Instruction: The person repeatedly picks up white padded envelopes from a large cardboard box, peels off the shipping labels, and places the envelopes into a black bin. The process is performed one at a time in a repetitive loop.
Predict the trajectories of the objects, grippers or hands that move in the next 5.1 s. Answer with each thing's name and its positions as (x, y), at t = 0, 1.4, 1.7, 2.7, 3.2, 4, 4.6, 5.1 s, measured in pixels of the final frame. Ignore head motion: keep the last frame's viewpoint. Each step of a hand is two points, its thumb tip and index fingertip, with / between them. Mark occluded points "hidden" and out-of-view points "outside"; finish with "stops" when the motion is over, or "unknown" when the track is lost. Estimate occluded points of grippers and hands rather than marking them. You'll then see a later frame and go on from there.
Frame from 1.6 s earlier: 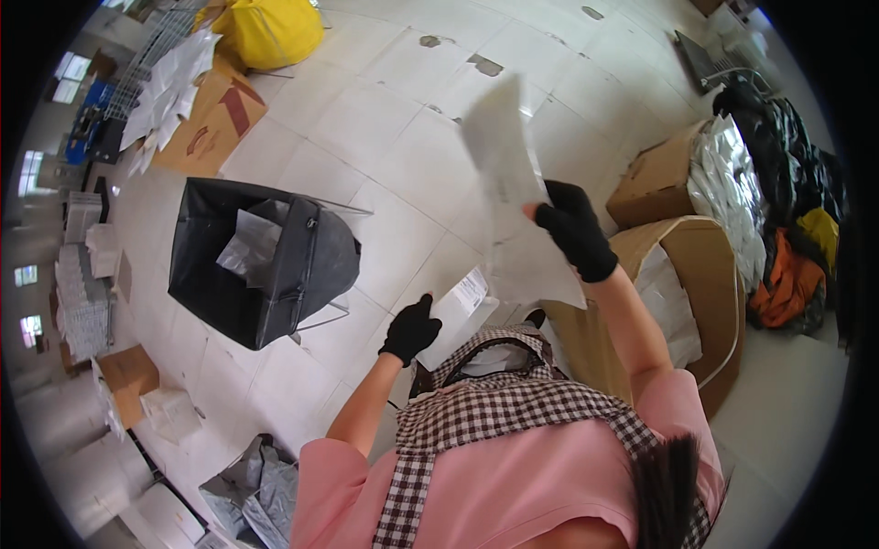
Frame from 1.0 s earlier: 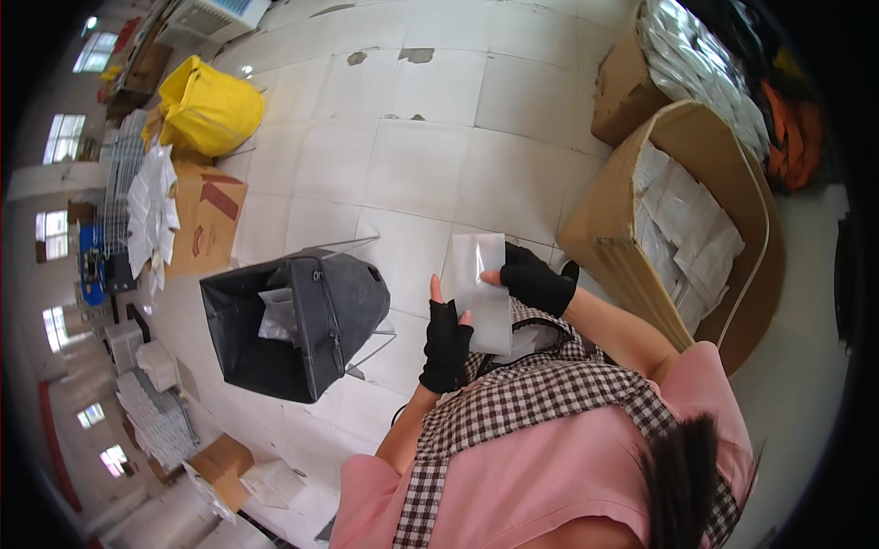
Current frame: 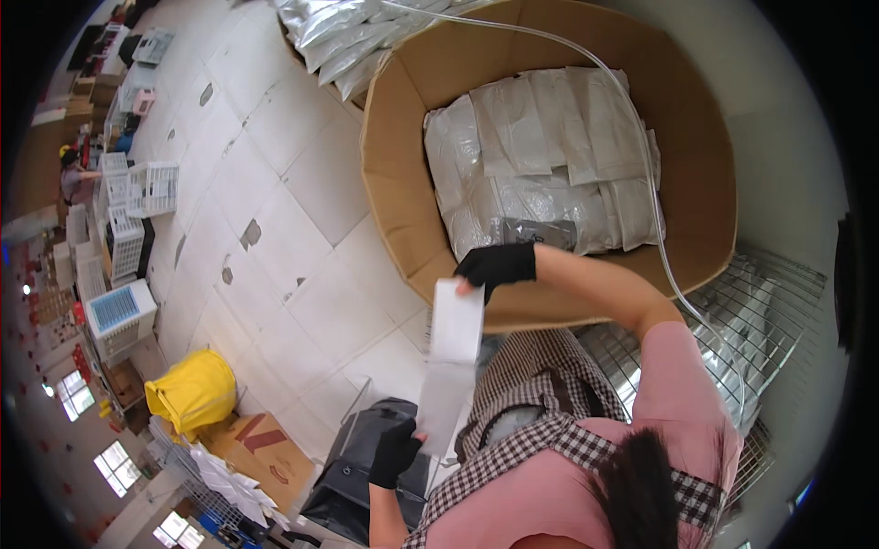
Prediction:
strip of shipping labels: (449, 365) (423, 418) (422, 381) (377, 477) (449, 484) (380, 468) (426, 438) (395, 395)
white padded envelope: (511, 128) (507, 130) (512, 135) (373, 468) (319, 530) hidden hidden hidden
shipping label: (457, 316) (510, 113) (511, 119) (363, 422) (287, 509) hidden hidden hidden
left hand: (422, 441)/(417, 429) (418, 449)/(412, 442) (425, 428)/(402, 404) (420, 487)/(385, 463) (427, 478)/(409, 465) (386, 484)/(382, 473) (422, 452)/(418, 435) (377, 434)/(365, 418)
right hand: (471, 293)/(471, 291) (520, 132)/(541, 134) (522, 135)/(523, 137) (419, 435)/(391, 380) (312, 522)/(294, 496) (403, 480)/(382, 459) (414, 413)/(417, 405) (609, 140)/(609, 142)

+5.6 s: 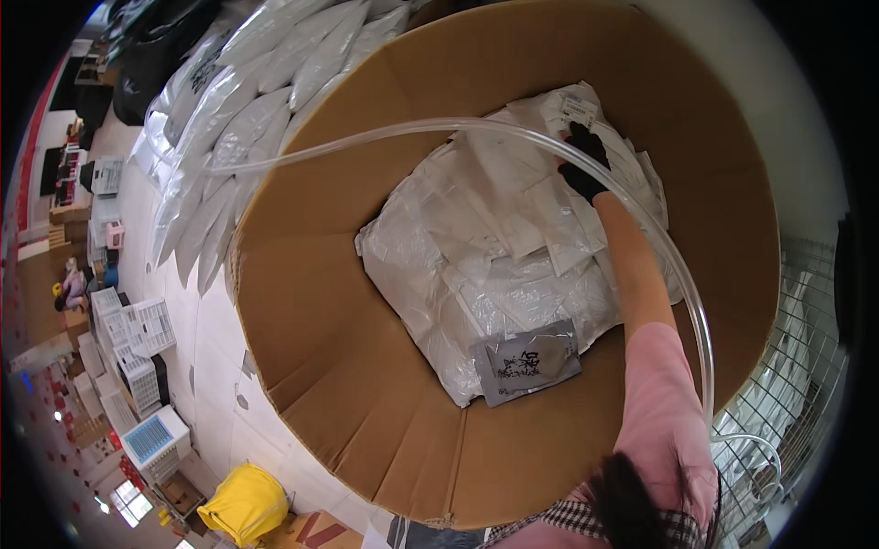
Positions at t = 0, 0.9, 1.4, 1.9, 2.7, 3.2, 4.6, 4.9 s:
strip of shipping labels: (378, 538) (402, 529) outside outside outside outside (431, 544) (414, 543)
white padded envelope: (584, 148) (533, 194) outside outside outside hidden hidden hidden
shipping label: (577, 113) (539, 157) (405, 486) outside hidden hidden hidden hidden
left hand: (391, 545)/(374, 531) outside/(379, 543) outside outside outside outside outside outside
right hand: (566, 154)/(567, 134) (549, 187)/(556, 184) (484, 524)/(453, 483) outside outside outside (611, 200)/(611, 189) (592, 190)/(610, 171)

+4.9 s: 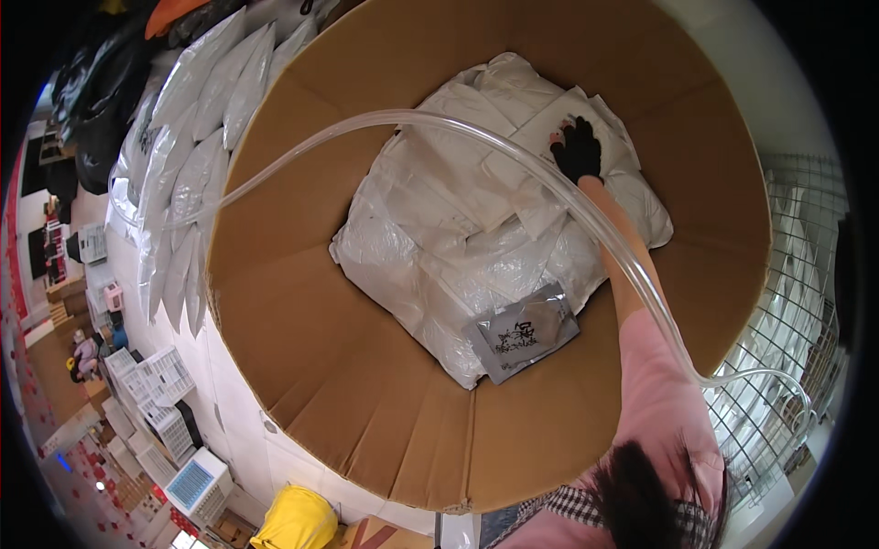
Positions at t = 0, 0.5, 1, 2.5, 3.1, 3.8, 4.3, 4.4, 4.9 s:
strip of shipping labels: (457, 531) (460, 526) (468, 518) hidden outside outside (487, 507) (483, 512) (484, 536)
white padded envelope: (547, 162) (553, 154) (528, 186) outside hidden hidden hidden hidden hidden
shipping label: (566, 128) (563, 139) hidden outside hidden hidden hidden hidden hidden
shipping label: hidden hidden hidden hidden hidden hidden (482, 213) (499, 155) (444, 125)
left hand: outside/(446, 547) outside/(443, 539) outside/(448, 537) outside outside outside (491, 548)/(483, 540) (489, 548)/(480, 540) outside/(473, 547)
right hand: (548, 145)/(562, 121) (560, 203)/(577, 195) (551, 203)/(552, 199) outside outside outside (502, 203)/(511, 198) (504, 140)/(512, 130) (461, 156)/(448, 137)

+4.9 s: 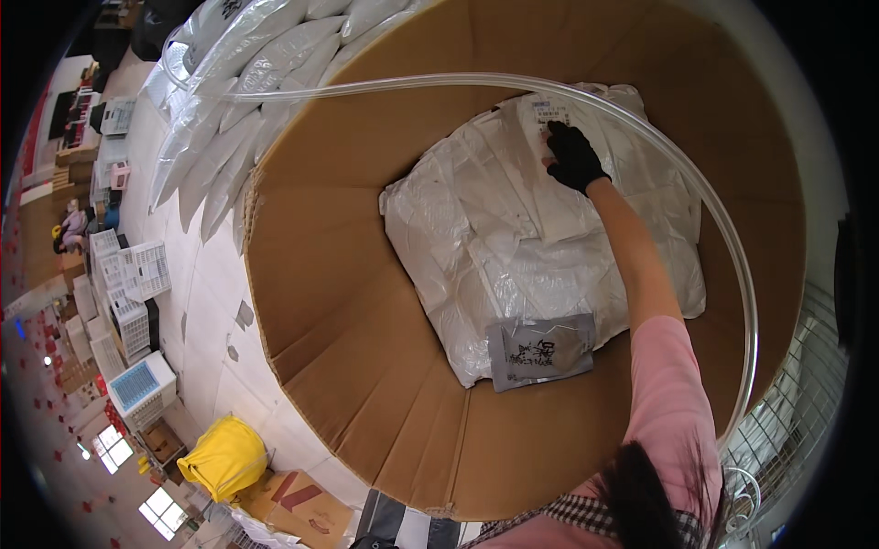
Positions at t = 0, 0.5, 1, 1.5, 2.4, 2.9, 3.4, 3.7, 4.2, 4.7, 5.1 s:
strip of shipping labels: (413, 530) (423, 529) (424, 510) (417, 536) outside outside outside (381, 544) (365, 548) outside outside
white padded envelope: (560, 172) (562, 166) (506, 259) outside outside hidden hidden hidden hidden hidden hidden
shipping label: (548, 124) (550, 130) (519, 193) outside hidden hidden hidden hidden hidden hidden hidden
left hand: (407, 546)/(399, 537) outside/(409, 547) (414, 543)/(391, 523) outside outside outside outside outside outside outside outside
right hand: (551, 160)/(547, 137) (572, 164)/(614, 157) (545, 240)/(537, 222) outside outside outside outside/(312, 544) outside/(287, 539) (266, 507)/(269, 492) outside outside

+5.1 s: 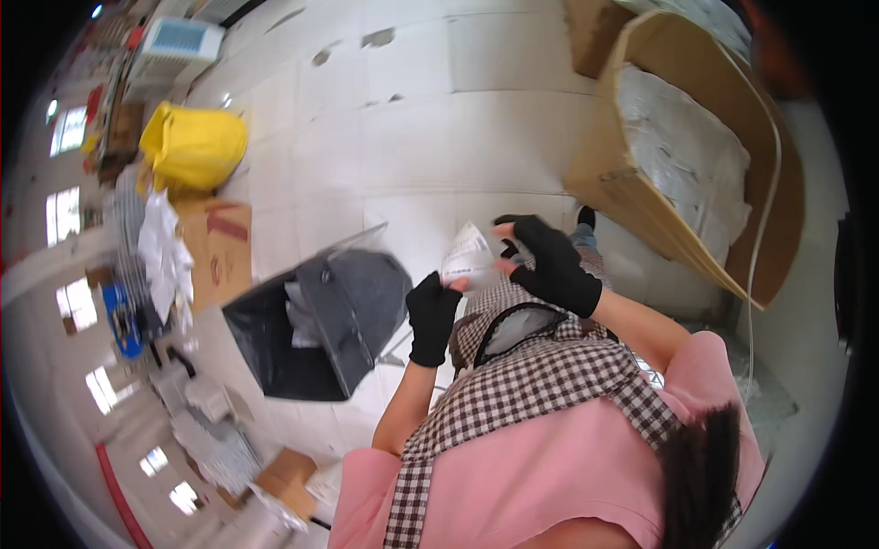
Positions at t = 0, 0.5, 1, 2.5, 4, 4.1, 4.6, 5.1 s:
strip of shipping labels: (470, 261) (581, 213) (520, 171) (581, 121) (563, 134) (566, 129) (572, 116) (592, 103)
shipping label: hidden hidden (688, 163) (701, 140) stops
shipping label: hidden hidden hidden hidden (731, 198) (743, 214) (724, 236) (724, 234)
left hand: (463, 280)/(459, 277) (565, 230)/(562, 221) (479, 166)/(468, 151) (590, 160)/(555, 150) (568, 131)/(545, 112) (573, 128)/(549, 109) (586, 122)/(554, 99) (608, 107)/(565, 73)
right hand: (499, 274)/(494, 244) (602, 199)/(589, 190) (691, 172)/(694, 177) (607, 124)/(582, 101) (729, 231)/(723, 237) (735, 243)/(733, 247) (697, 257)/(708, 251) (650, 161)/(639, 160)

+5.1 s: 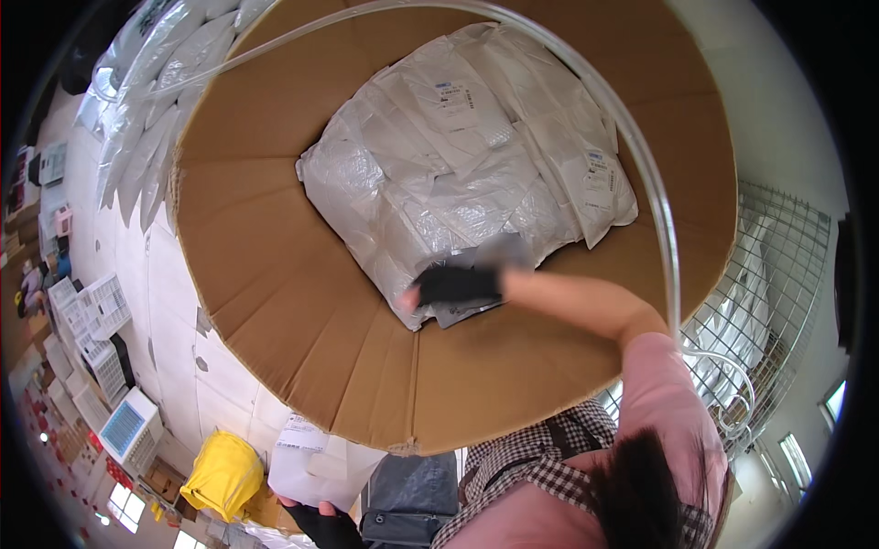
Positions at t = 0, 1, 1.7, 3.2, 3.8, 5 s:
strip of shipping labels: (319, 467) (328, 473) (332, 467) (364, 510) (337, 491) (357, 492)
white padded envelope: (467, 206) (467, 206) (487, 198) (459, 245) stops
shipping label: hidden hidden hidden (438, 191) (443, 217) (407, 247)
left hand: (326, 492)/(282, 474) (335, 514)/(321, 488) (323, 504)/(310, 488) outside/(344, 525) (342, 546)/(318, 521) (389, 503)/(378, 492)
right hand: (429, 303)/(422, 307) (385, 490)/(342, 462) (507, 205)/(504, 207) (451, 220)/(451, 217) (464, 274)/(452, 250) (391, 501)/(369, 495)

